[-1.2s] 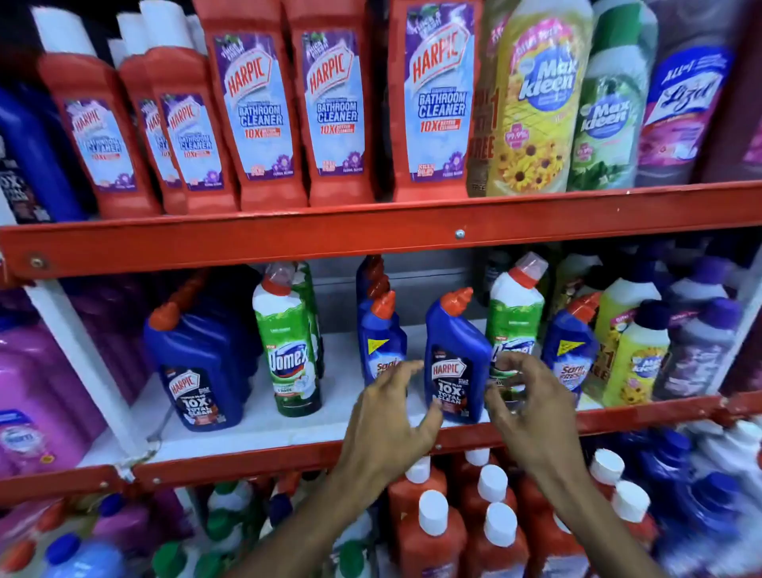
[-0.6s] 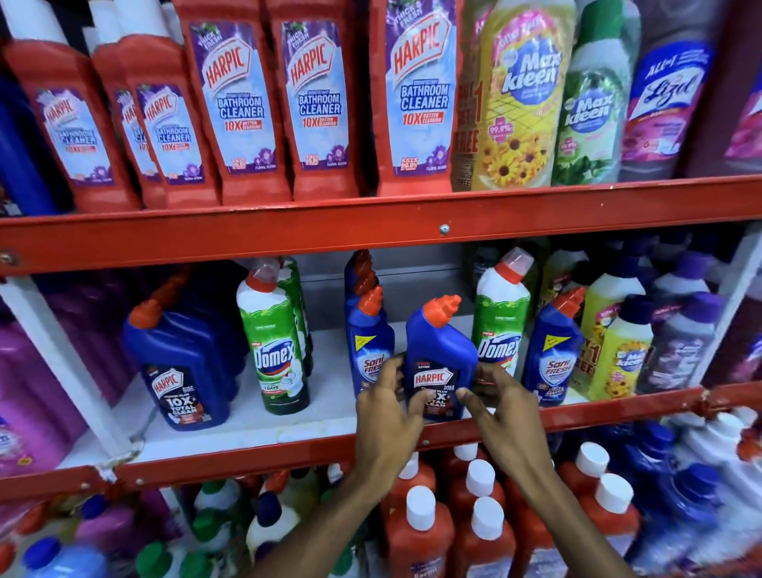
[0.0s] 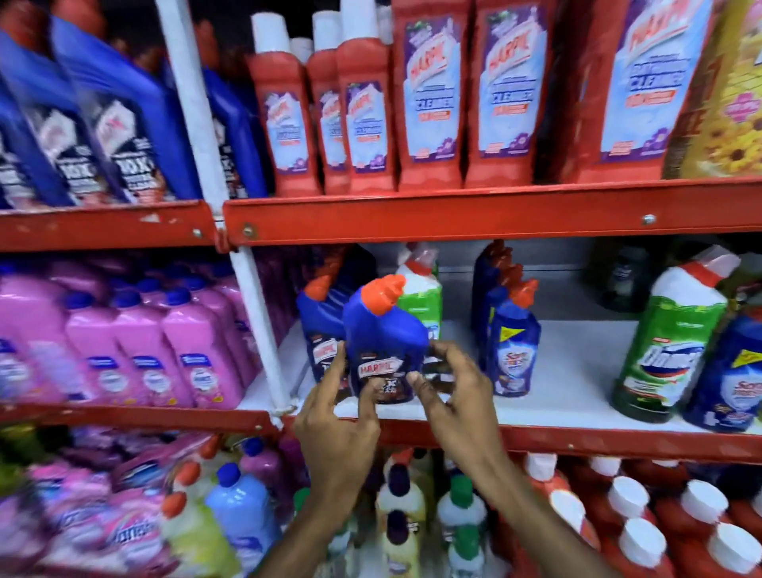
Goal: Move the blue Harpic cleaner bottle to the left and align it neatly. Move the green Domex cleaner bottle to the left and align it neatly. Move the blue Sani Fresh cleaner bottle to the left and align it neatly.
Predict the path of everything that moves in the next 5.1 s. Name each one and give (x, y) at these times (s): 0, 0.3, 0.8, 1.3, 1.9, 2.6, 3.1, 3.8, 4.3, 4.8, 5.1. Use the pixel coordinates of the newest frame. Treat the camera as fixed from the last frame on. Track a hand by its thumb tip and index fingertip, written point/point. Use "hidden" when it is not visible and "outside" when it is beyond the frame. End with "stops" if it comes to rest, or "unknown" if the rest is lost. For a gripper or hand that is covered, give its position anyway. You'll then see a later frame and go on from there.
blue Harpic bottle with orange cap: (385, 343) (326, 353) (319, 362) stops
green Domex bottle: (670, 340) (670, 340) (670, 340) (670, 340) (670, 340) (622, 336) (453, 322) (415, 337) stops
blue Sani Fresh bottle: (735, 372) (735, 372) (735, 372) (735, 372) (735, 372) (735, 372) (735, 372) (735, 372) (735, 372) (735, 372) (719, 367)
left hand: (372, 376)/(333, 336) (317, 378)/(294, 349) (316, 386)/(289, 353) (527, 412)/(521, 352) (658, 387)/(630, 333) (607, 383)/(590, 337) (446, 366)/(426, 321) (410, 378)/(383, 334) (548, 422)/(546, 350) (712, 421)/(684, 360) (709, 398)/(698, 370)
right hand: (412, 375)/(419, 348) (349, 379)/(356, 361) (365, 378)/(370, 348) (610, 389)/(600, 349) (686, 393)/(709, 361) (649, 390)/(658, 357) (476, 369)/(476, 336) (441, 379)/(446, 352) (610, 403)/(632, 348) (758, 411)/outside (755, 405)/(749, 379)

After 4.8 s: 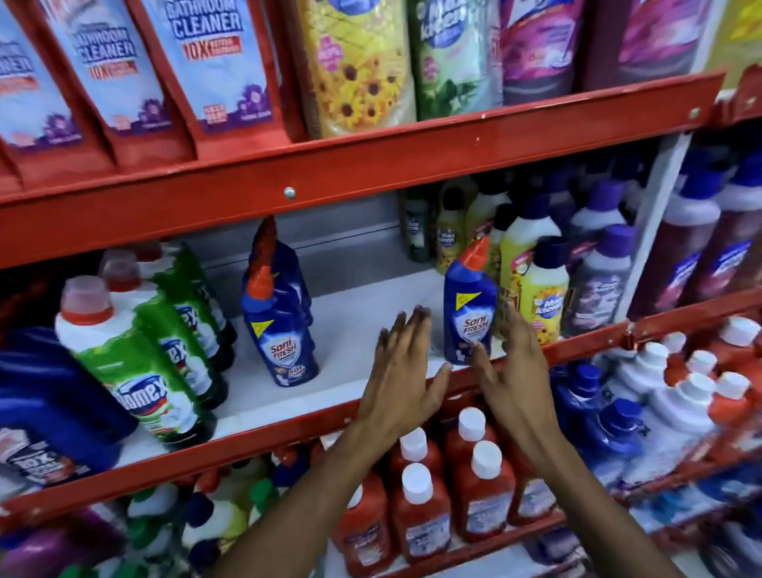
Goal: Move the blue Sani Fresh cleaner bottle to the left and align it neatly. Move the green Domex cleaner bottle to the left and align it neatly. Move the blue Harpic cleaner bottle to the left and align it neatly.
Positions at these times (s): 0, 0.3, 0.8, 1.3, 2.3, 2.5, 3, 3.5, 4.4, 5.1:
blue Sani Fresh bottle: (470, 305) (464, 306) (315, 338) (280, 359) (282, 359) (275, 362) stops
left hand: (446, 364)/(426, 311) (450, 340)/(443, 316) (300, 378)/(286, 348) (262, 399)/(250, 368) (246, 373)/(283, 356) (212, 380)/(234, 360) (76, 453)/(94, 437) (94, 406)/(163, 381) outside/(31, 457) outside/(8, 420)
right hand: (476, 344)/(504, 306) (481, 337)/(478, 314) (336, 372)/(333, 344) (301, 391)/(305, 358) (309, 357)/(301, 347) (320, 361)/(323, 333) (191, 415)/(181, 397) (192, 383)/(169, 377) (154, 423)/(136, 405) (72, 424)/(82, 409)

